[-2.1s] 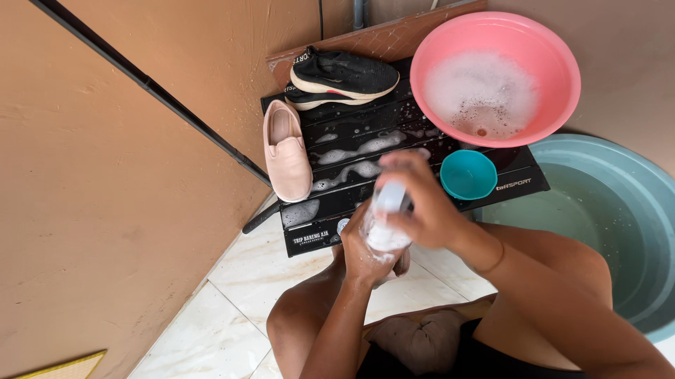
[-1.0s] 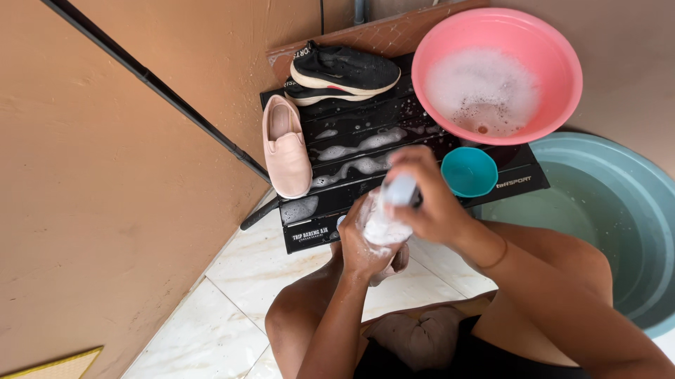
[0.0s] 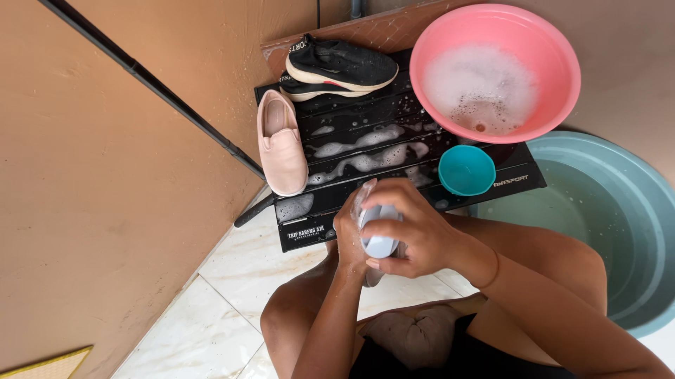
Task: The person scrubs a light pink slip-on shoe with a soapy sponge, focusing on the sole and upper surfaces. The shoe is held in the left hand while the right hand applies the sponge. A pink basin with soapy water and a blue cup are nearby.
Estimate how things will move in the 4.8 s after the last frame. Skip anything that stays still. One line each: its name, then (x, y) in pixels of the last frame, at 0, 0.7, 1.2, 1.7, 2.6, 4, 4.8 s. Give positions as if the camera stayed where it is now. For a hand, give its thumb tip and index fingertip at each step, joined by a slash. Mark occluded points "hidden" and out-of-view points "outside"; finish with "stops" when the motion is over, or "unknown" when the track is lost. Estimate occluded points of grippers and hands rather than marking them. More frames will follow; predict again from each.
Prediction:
light pink slip-on shoe: (372, 240) (382, 224) (379, 221) (378, 229) (379, 241) stops
pale blue scrubbing sponge: (380, 231) (479, 105) (419, 142) (388, 174) (384, 217) (385, 222) (380, 215)
left hand: (390, 214)/(372, 183) (402, 220)/(370, 177) (400, 217)/(368, 174) (405, 221)/(377, 188) (399, 226)/(386, 194) (400, 216)/(388, 198) (392, 212)/(384, 195)
right hand: (365, 261)/(356, 235) (464, 121)/(480, 100) (403, 161)/(409, 126) (372, 187)/(374, 150) (362, 245)/(370, 207) (365, 251)/(365, 208) (364, 242)/(362, 199)

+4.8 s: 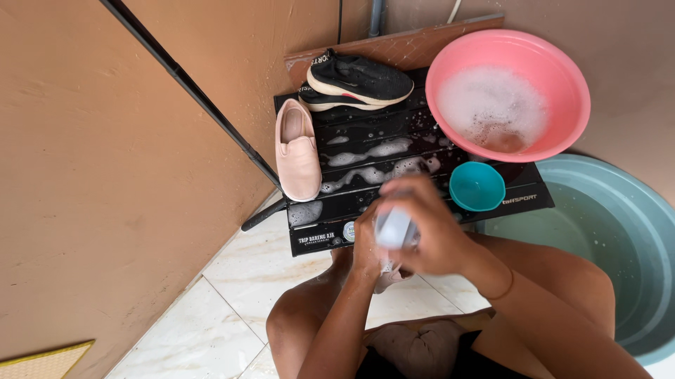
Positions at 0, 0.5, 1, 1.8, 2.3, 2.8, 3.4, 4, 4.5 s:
light pink slip-on shoe: (387, 253) (397, 240) (393, 250) (391, 260) (392, 259) (392, 246) (387, 245) (394, 236) (395, 240)
pale blue scrubbing sponge: (394, 226) (412, 196) (398, 217) (393, 236) (395, 230) (405, 215) (404, 224) (411, 189) (406, 204)
left hand: (403, 225)/(396, 208) (421, 232)/(404, 202) (410, 224)/(400, 212) (409, 227)/(393, 212) (422, 233)/(399, 201) (411, 226)/(396, 201) (419, 235)/(396, 196) (415, 237)/(393, 199) (410, 240)/(396, 215)
right hand: (377, 251)/(378, 209) (392, 209)/(403, 178) (384, 238)/(383, 202) (377, 265)/(371, 226) (376, 261)/(369, 229) (386, 239)/(386, 202) (385, 252)/(385, 216) (396, 201)/(402, 172) (387, 217)/(392, 183)

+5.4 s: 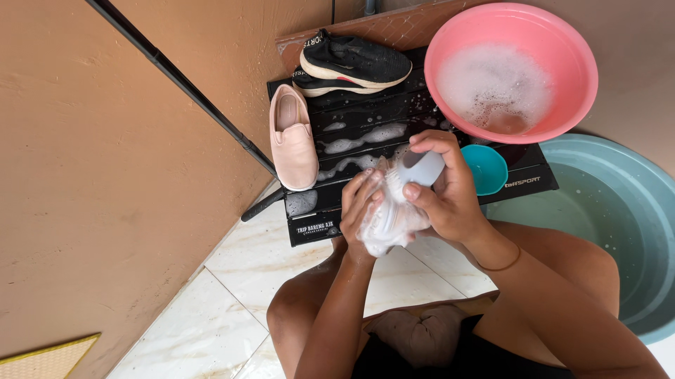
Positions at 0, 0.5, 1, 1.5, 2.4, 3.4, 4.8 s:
light pink slip-on shoe: (391, 211) (374, 214) (376, 202) (379, 202) (381, 199) (379, 191) (384, 185)
pale blue scrubbing sponge: (422, 172) (406, 178) (397, 198) (396, 174) (402, 174) (386, 212) (374, 232)
left hand: (414, 224)/(384, 192) (398, 231)/(369, 180) (400, 217)/(373, 174) (405, 215)/(372, 177) (408, 213)/(375, 172) (403, 227)/(367, 174) (391, 211)/(365, 180)
right hand: (406, 185)/(414, 148) (393, 189)/(401, 156) (372, 219)/(381, 181) (379, 185)/(386, 153) (382, 189)/(384, 165) (369, 244)/(362, 209) (357, 259)/(346, 243)

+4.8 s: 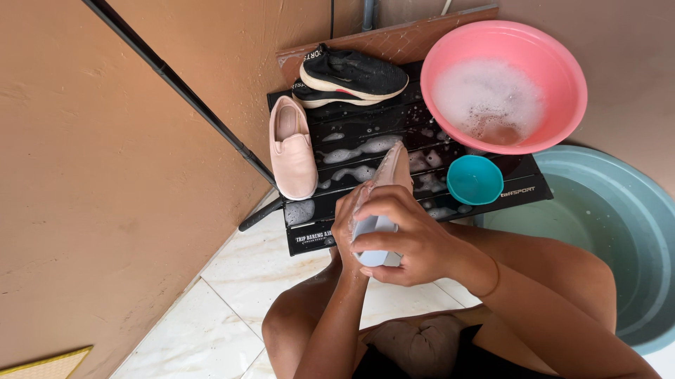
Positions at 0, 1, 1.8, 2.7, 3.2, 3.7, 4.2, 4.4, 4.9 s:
pale blue scrubbing sponge: (377, 238) (402, 172) (409, 172) (397, 209) (401, 187) (403, 176) (393, 208) (381, 231) (376, 228)
left hand: (392, 218)/(367, 187) (399, 207)/(375, 177) (405, 208)/(374, 176) (399, 208)/(374, 182) (408, 215)/(370, 177) (405, 214)/(363, 175) (392, 206)/(366, 176) (384, 204)/(363, 184) (376, 196)/(362, 178)
right hand: (359, 265)/(348, 249) (380, 191)/(381, 172) (385, 186)/(387, 163) (378, 238)/(374, 206) (381, 202)/(382, 178) (383, 193)/(382, 166) (375, 227)/(371, 199) (365, 243)/(356, 236) (364, 245)/(357, 248)

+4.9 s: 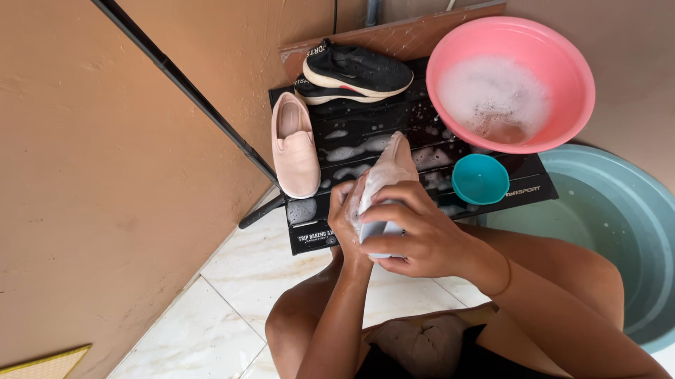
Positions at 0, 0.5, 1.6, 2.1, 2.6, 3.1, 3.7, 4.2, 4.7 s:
light pink slip-on shoe: (387, 185) (386, 193) (389, 199) (389, 199) (389, 205) stops
pale blue scrubbing sponge: (381, 230) (396, 214) (396, 220) (394, 228) (399, 198) (412, 172) (398, 199) (405, 179) (406, 169)
left hand: (380, 196)/(365, 178) (382, 197)/(371, 177) (411, 229)/(377, 194) (408, 234)/(387, 209) (414, 230)/(385, 196) (418, 228)/(383, 190) (412, 225)/(381, 190) stops
right hand: (368, 246)/(362, 249) (380, 232)/(376, 213) (382, 254)/(381, 225) (377, 260)/(372, 223) (380, 218)/(387, 186) (390, 187)/(403, 164) (380, 218)/(386, 195) (387, 199)/(394, 173) (391, 187)/(398, 161)

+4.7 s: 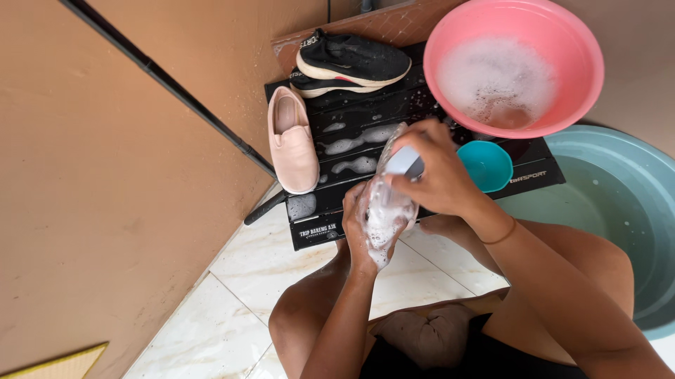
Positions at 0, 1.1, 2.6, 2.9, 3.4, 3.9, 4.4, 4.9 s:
pale blue scrubbing sponge: (404, 161) (399, 158) (381, 211) (384, 210) (388, 181) (397, 161) (395, 168) (401, 152)
right hand: (389, 180)/(395, 153) (381, 173)/(395, 150) (369, 242)/(363, 210) (370, 245)/(370, 216) (375, 200)/(379, 173) (381, 177)/(391, 155) (382, 184)/(387, 162) (389, 165)/(396, 140)

